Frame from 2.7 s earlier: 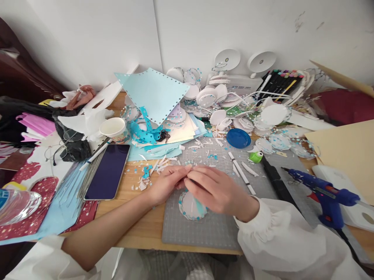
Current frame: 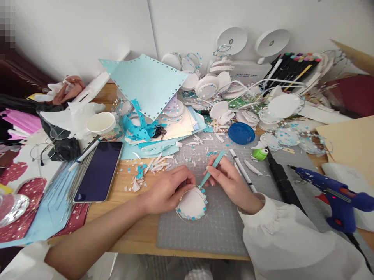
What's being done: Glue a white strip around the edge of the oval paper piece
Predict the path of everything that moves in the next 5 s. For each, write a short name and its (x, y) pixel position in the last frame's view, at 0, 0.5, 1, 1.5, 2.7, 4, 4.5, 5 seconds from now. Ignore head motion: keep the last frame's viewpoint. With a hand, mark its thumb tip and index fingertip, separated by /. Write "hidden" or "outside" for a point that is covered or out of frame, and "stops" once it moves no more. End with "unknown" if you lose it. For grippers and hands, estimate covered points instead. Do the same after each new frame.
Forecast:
teal tweezers: (212, 169) (214, 168) (220, 160) (254, 150) (215, 166) (229, 156) (234, 155) (239, 150)
white oval paper piece with blue-dotted rim: (192, 203) (194, 203) (194, 202) (195, 208) (192, 212) stops
left hand: (192, 185)/(193, 188) (194, 186)/(196, 187) (194, 187)/(196, 188) (195, 192)/(202, 192) (194, 175)/(187, 177) (178, 159)/(173, 176) (177, 162)/(165, 182) (191, 182)/(169, 198)
right hand: (208, 166)/(210, 168) (211, 164)/(212, 167) (220, 155)/(221, 157) (244, 147)/(249, 147) (213, 170)/(216, 168) (219, 155)/(223, 156) (223, 153)/(228, 154) (235, 147)/(236, 147)

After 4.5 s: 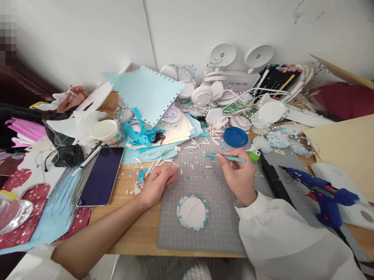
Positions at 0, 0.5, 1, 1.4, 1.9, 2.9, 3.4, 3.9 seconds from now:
teal tweezers: (228, 158) (233, 152) (228, 156) (224, 163) (220, 163) stops
left hand: (176, 165)/(165, 184) (189, 183)/(170, 199) (183, 182)/(175, 200) (127, 158)/(132, 153) (115, 177)/(124, 172) (10, 147)/outside (42, 146)/(27, 154) (19, 135)/(4, 143)
right hand: (219, 156)/(223, 157) (229, 150)/(229, 150) (227, 150)/(221, 154) (225, 151)/(216, 156) (218, 154)/(212, 159) (213, 156)/(211, 162) stops

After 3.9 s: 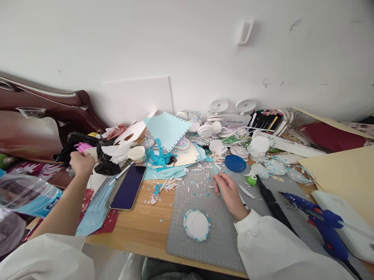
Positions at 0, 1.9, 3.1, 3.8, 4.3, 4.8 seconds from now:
white oval paper piece with blue-dotted rim: (197, 225) (197, 225) (173, 207) (175, 163) (180, 156) (164, 175)
cream paper sheet with star-punched border: hidden (145, 240) (197, 255) (205, 260) (207, 261) (206, 263)
left hand: (94, 152)/(87, 156) (127, 215)/(123, 211) (176, 219)/(177, 218) (172, 167)/(170, 165) (173, 163)/(173, 157) (171, 209)/(183, 197)
right hand: (215, 175)/(213, 181) (204, 223)/(201, 225) (214, 226)/(213, 233) stops

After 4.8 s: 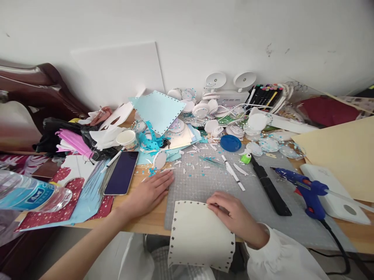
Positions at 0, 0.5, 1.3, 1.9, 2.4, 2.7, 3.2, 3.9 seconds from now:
cream paper sheet with star-punched border: (202, 235) (200, 226) (200, 210) (199, 207) (200, 213) (202, 221) stops
left hand: (167, 191)/(178, 179) (183, 190)/(187, 180) (188, 182)/(194, 183) (189, 182)/(192, 185) (189, 187)/(190, 189) (180, 197)/(189, 185) (176, 198)/(183, 185) (201, 208)/(195, 184)
right hand: (209, 204)/(209, 210) (206, 187)/(204, 191) (205, 181)/(203, 187) (204, 185)/(203, 188) (203, 185)/(203, 188) (210, 193)/(202, 189) (227, 198)/(215, 193) (234, 198)/(222, 191)

